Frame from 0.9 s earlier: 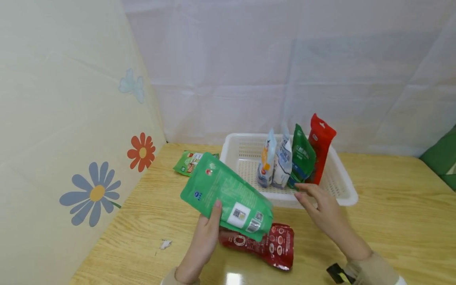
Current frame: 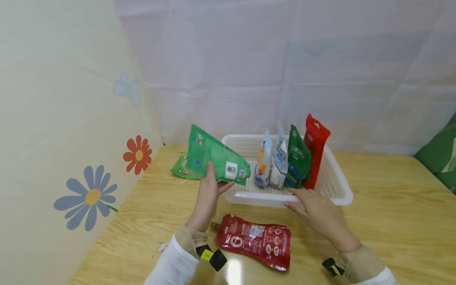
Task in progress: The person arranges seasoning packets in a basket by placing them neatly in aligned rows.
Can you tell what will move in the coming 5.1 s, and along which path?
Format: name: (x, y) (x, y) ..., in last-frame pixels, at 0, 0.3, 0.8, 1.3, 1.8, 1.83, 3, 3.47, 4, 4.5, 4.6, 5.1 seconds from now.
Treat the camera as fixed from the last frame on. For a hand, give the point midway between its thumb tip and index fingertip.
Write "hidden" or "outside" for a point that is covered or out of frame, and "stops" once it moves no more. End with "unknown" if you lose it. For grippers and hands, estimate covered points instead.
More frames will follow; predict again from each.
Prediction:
green stand-up pouch with QR code: (216, 157) (220, 156) (230, 154) (235, 155) (246, 153) (245, 154) (249, 152) (249, 155) (248, 155) (246, 162) stops
left hand: (226, 161) (231, 161) (240, 159) (242, 153) (255, 154) (255, 153) (259, 154) (261, 156) (261, 148) (252, 152) (249, 159) (252, 214)

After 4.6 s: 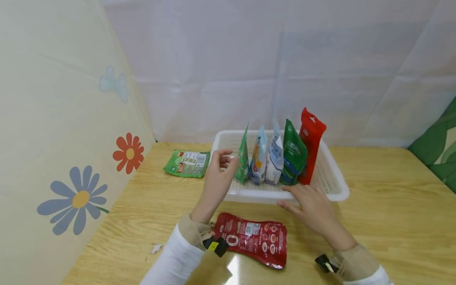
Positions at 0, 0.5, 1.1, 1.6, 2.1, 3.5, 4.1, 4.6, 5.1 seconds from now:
red ketchup pouch with spout: (251, 237) (251, 237) (251, 238) (251, 238) (250, 241) (251, 245) (260, 219) (255, 208) (244, 213)
left hand: (244, 156) (248, 213) (254, 237) (254, 236) (251, 243) (251, 250) (246, 238) (257, 219) (261, 214)
right hand: (290, 195) (290, 195) (289, 195) (290, 195) (290, 195) (281, 238) (298, 216) (294, 215) (283, 218)

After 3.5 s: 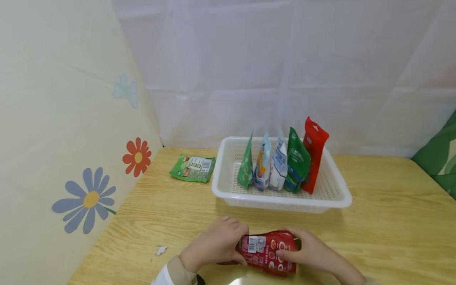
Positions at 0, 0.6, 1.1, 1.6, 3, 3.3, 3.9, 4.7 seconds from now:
red ketchup pouch with spout: (255, 249) (264, 222) (259, 212) (249, 217) (214, 180) (212, 168) (227, 149) (244, 145)
left hand: (254, 253) (250, 239) (261, 222) (265, 217) (232, 183) (230, 170) (238, 151) (248, 156)
right hand: (284, 243) (302, 221) (297, 219) (286, 222) (288, 202) stops

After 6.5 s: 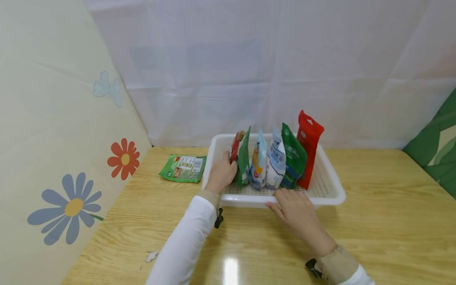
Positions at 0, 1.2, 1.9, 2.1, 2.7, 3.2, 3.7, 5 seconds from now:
red ketchup pouch with spout: (234, 150) (229, 153) (231, 156) (230, 156) (231, 156) (232, 156) (231, 157) (230, 161)
left hand: (242, 158) (239, 158) (240, 157) (239, 157) (241, 157) (242, 157) (242, 157) (231, 154)

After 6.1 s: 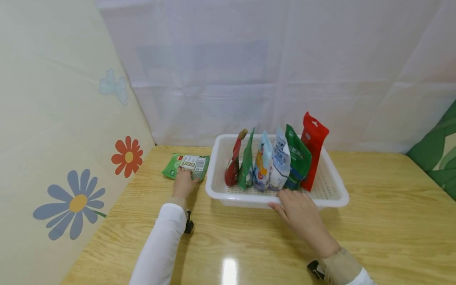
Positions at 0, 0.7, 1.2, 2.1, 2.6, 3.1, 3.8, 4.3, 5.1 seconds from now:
light green seasoning packet with recipe pictures: (187, 166) (186, 166) (182, 166) (178, 166) (176, 160) (182, 162) (205, 172) (218, 175) (232, 183)
left hand: (205, 177) (207, 182) (202, 176) (192, 170) (188, 162) (188, 167) (204, 182) (217, 185) (233, 193)
right hand: (284, 204) (284, 204) (284, 204) (284, 204) (284, 204) (284, 204) (284, 203) (283, 202) (287, 194)

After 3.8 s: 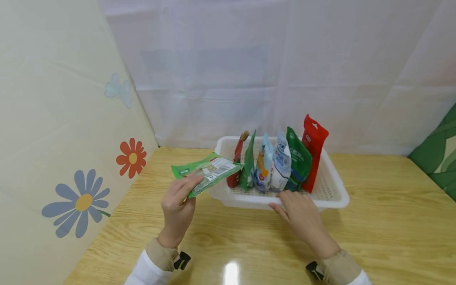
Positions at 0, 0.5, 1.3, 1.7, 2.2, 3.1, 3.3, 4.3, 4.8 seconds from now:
light green seasoning packet with recipe pictures: (207, 172) (220, 174) (233, 182) (240, 188) (247, 191) (253, 182) (257, 181) (245, 203) (242, 202)
left hand: (206, 181) (218, 184) (234, 192) (243, 200) (252, 207) (240, 198) (232, 186) (250, 201) (247, 200)
right hand: (284, 203) (284, 203) (287, 195) (288, 190) (284, 196) (291, 191) (291, 190) (279, 200) (281, 197)

